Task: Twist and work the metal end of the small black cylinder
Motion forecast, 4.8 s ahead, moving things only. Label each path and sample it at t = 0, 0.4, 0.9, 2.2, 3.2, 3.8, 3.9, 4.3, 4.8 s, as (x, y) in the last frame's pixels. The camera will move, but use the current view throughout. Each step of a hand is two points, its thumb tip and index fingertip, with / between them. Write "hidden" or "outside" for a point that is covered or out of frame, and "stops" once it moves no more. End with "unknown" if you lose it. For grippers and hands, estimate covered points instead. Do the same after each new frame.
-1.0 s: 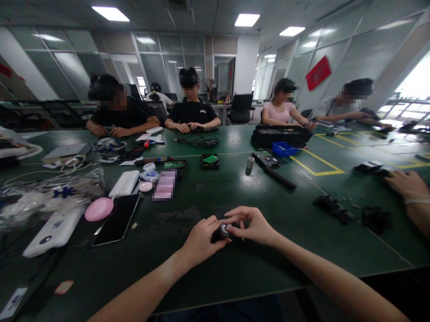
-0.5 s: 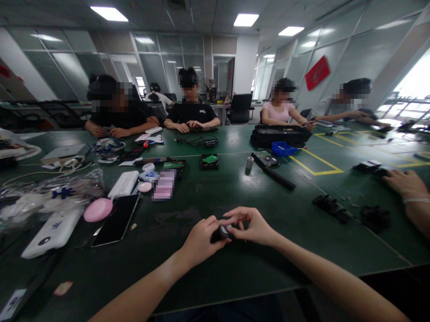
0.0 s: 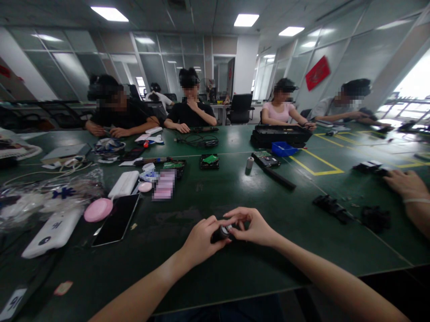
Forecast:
right hand: (230, 232)/(223, 217) (230, 230)/(224, 214) (230, 231)/(224, 215) (230, 232)/(225, 215) (243, 201)/(243, 189) (246, 198)/(245, 191) (244, 197)/(243, 191) (227, 226)/(224, 217) (227, 231)/(224, 216)

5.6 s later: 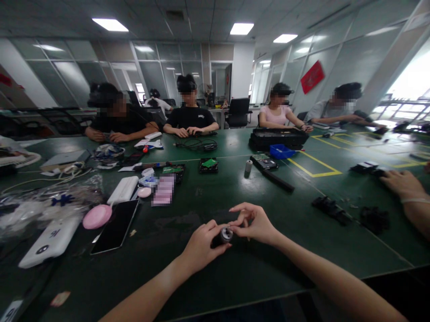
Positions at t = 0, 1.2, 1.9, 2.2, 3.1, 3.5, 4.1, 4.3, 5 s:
right hand: (230, 229)/(228, 211) (227, 229)/(224, 223) (225, 233)/(222, 223) (226, 234)/(223, 221) (241, 206)/(241, 195) (248, 207)/(246, 198) (226, 230)/(226, 226) (226, 231)/(224, 228) (225, 236)/(224, 224)

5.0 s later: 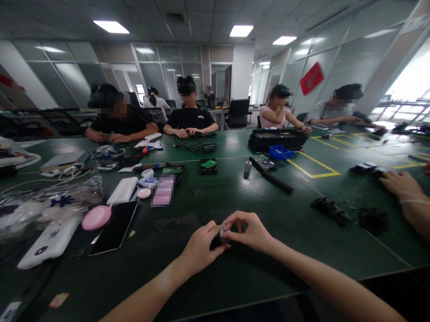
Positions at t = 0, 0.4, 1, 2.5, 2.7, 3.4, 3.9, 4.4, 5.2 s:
left hand: (226, 246)/(226, 236) (226, 246)/(226, 234) (226, 247)/(228, 234) (227, 247)/(229, 228) (228, 247)/(229, 228) (228, 246)/(227, 231) (227, 246)/(227, 232) (226, 246)/(224, 236) (226, 247)/(228, 232)
right hand: (224, 237)/(223, 225) (228, 237)/(223, 229) (226, 237)/(224, 224) (248, 207)/(247, 197) (251, 208)/(249, 201) (226, 229)/(223, 226) (224, 234)/(223, 229) (226, 235)/(224, 230) (226, 237)/(225, 225)

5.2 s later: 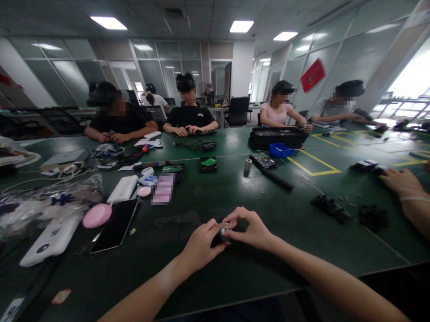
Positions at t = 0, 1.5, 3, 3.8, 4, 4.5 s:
right hand: (226, 234)/(225, 222) (245, 199)/(247, 197) (226, 235)/(228, 228) (225, 238)/(226, 227) (225, 233)/(230, 228) (228, 234)/(229, 230)

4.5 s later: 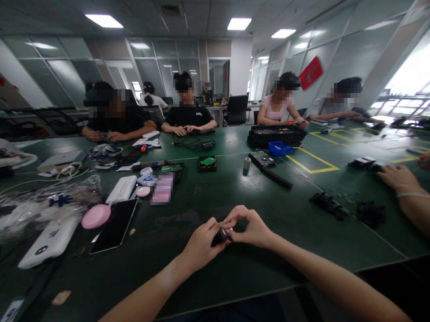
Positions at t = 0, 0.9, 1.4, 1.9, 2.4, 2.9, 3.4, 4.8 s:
right hand: (228, 233)/(229, 229) (229, 233)/(232, 228) (249, 195)/(248, 190) (249, 198)/(249, 192) (226, 228)/(227, 224) (224, 231)/(227, 226) (228, 232)/(227, 226) (230, 234)/(230, 226)

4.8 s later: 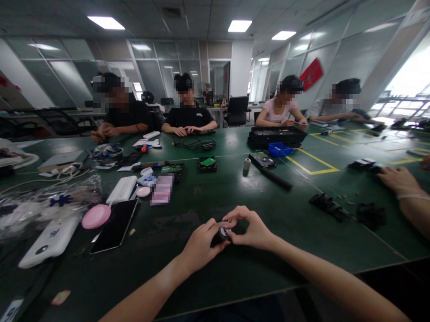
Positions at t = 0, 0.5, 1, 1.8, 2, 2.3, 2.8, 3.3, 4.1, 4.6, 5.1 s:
right hand: (230, 235)/(229, 227) (236, 214)/(236, 196) (252, 198)/(249, 186) (230, 224)/(229, 210) (230, 231)/(228, 216) (230, 230)/(227, 217) (230, 232)/(228, 224) (231, 232)/(225, 226) (226, 234)/(225, 230) (226, 232)/(226, 229) (229, 225)/(226, 224)

